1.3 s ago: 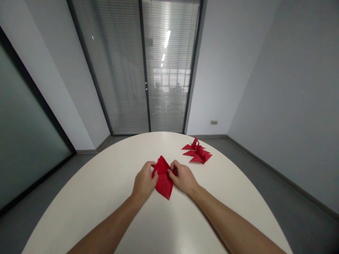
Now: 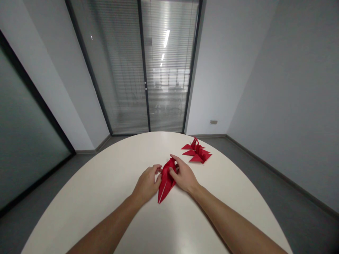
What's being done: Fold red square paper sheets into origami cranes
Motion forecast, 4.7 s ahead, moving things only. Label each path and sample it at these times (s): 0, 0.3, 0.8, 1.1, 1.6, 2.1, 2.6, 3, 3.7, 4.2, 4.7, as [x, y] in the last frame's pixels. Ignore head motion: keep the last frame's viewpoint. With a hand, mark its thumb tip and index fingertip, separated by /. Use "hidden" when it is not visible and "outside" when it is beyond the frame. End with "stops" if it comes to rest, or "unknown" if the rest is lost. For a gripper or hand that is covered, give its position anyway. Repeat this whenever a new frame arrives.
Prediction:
partly folded red origami paper: [167, 179] [170, 182] [170, 185] [170, 186] [166, 180] [166, 181] [166, 182] [165, 183] [162, 177] stops
left hand: [160, 174]/[163, 168] [161, 175]/[165, 169] [163, 177]/[166, 170] [162, 178]/[166, 171] [156, 174]/[160, 169] [160, 178]/[167, 177] [167, 185]/[172, 181] [165, 187]/[167, 185] [159, 176]/[160, 179] [158, 178]/[159, 179] [160, 177]/[162, 177]
right hand: [171, 168]/[171, 155] [172, 168]/[171, 154] [173, 166]/[172, 159] [173, 162]/[171, 156] [172, 169]/[169, 160] [170, 172]/[165, 170] [173, 168]/[168, 163] [177, 169]/[170, 168] [175, 173]/[171, 174] [175, 168]/[171, 169] [167, 177]/[160, 170]

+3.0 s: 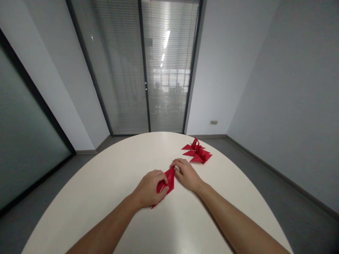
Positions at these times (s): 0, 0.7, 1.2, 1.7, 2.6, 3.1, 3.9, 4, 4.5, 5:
partly folded red origami paper: [165, 183] [162, 177] [162, 177] [161, 175] [163, 172] [163, 173] [163, 174] [163, 174] [160, 169] [163, 172]
left hand: [166, 187]/[167, 186] [160, 177]/[160, 179] [158, 178]/[159, 179] [160, 177]/[162, 177] [161, 178]/[163, 176] [160, 174]/[161, 178] [158, 177]/[166, 175] [157, 177]/[166, 176] [159, 176]/[161, 173] [162, 179]/[165, 170]
right hand: [177, 169]/[171, 168] [176, 173]/[171, 174] [175, 169]/[171, 169] [167, 177]/[160, 170] [169, 174]/[167, 172] [169, 173]/[167, 175] [173, 174]/[164, 175] [173, 175]/[164, 174] [168, 179]/[167, 184] [170, 177]/[162, 175]

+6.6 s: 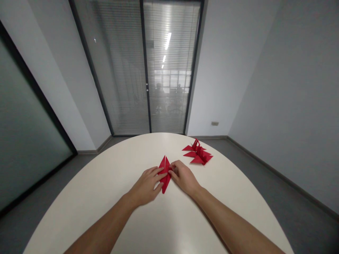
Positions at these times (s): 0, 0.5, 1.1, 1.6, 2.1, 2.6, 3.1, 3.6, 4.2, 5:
left hand: [161, 183]/[169, 174] [161, 183]/[167, 172] [162, 181]/[165, 174] [157, 181]/[167, 173] [158, 180]/[165, 177] [156, 176]/[162, 175] [158, 178]/[161, 177] [157, 175]/[161, 175] [160, 177]/[166, 175] [163, 178]/[164, 174]
right hand: [171, 171]/[170, 168] [169, 174]/[165, 171] [168, 180]/[165, 175] [170, 180]/[163, 179] [170, 179]/[162, 176] [170, 179]/[162, 172] [170, 175]/[167, 176] [170, 175]/[167, 174] [169, 175]/[166, 177] [169, 176]/[164, 173]

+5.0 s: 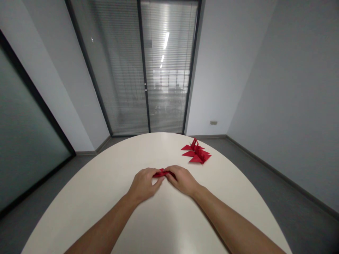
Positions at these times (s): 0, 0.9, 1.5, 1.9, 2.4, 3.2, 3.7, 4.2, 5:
left hand: [161, 177]/[162, 173] [157, 173]/[160, 172] [154, 170]/[153, 178] [153, 172]/[151, 177] [153, 172]/[154, 171] [159, 176]/[161, 176] [156, 175]/[159, 175] [154, 178]/[160, 177] [158, 178]/[166, 173]
right hand: [168, 175]/[163, 172] [168, 172]/[165, 169] [168, 171]/[167, 169] [170, 169]/[170, 170] [161, 183]/[155, 177] [169, 175]/[163, 172] [171, 170]/[168, 172] [174, 172]/[168, 173] [168, 179]/[164, 173]

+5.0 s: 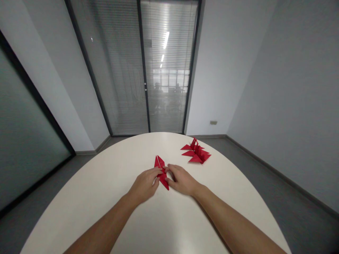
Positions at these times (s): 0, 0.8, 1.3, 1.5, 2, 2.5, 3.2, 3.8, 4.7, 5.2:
left hand: [158, 178]/[165, 173] [160, 179]/[163, 175] [158, 176]/[160, 174] [156, 173]/[158, 175] [155, 172]/[155, 174] [153, 172]/[155, 173] [156, 175]/[157, 176] [156, 174]/[156, 178] [160, 176]/[161, 178] [159, 175]/[161, 178]
right hand: [168, 179]/[164, 173] [168, 184]/[160, 175] [167, 176]/[165, 178] [169, 176]/[167, 178] [169, 175]/[163, 175] [167, 180]/[161, 178] [170, 176]/[165, 175] [174, 173]/[175, 176] [166, 176]/[164, 177] [167, 174]/[164, 176]

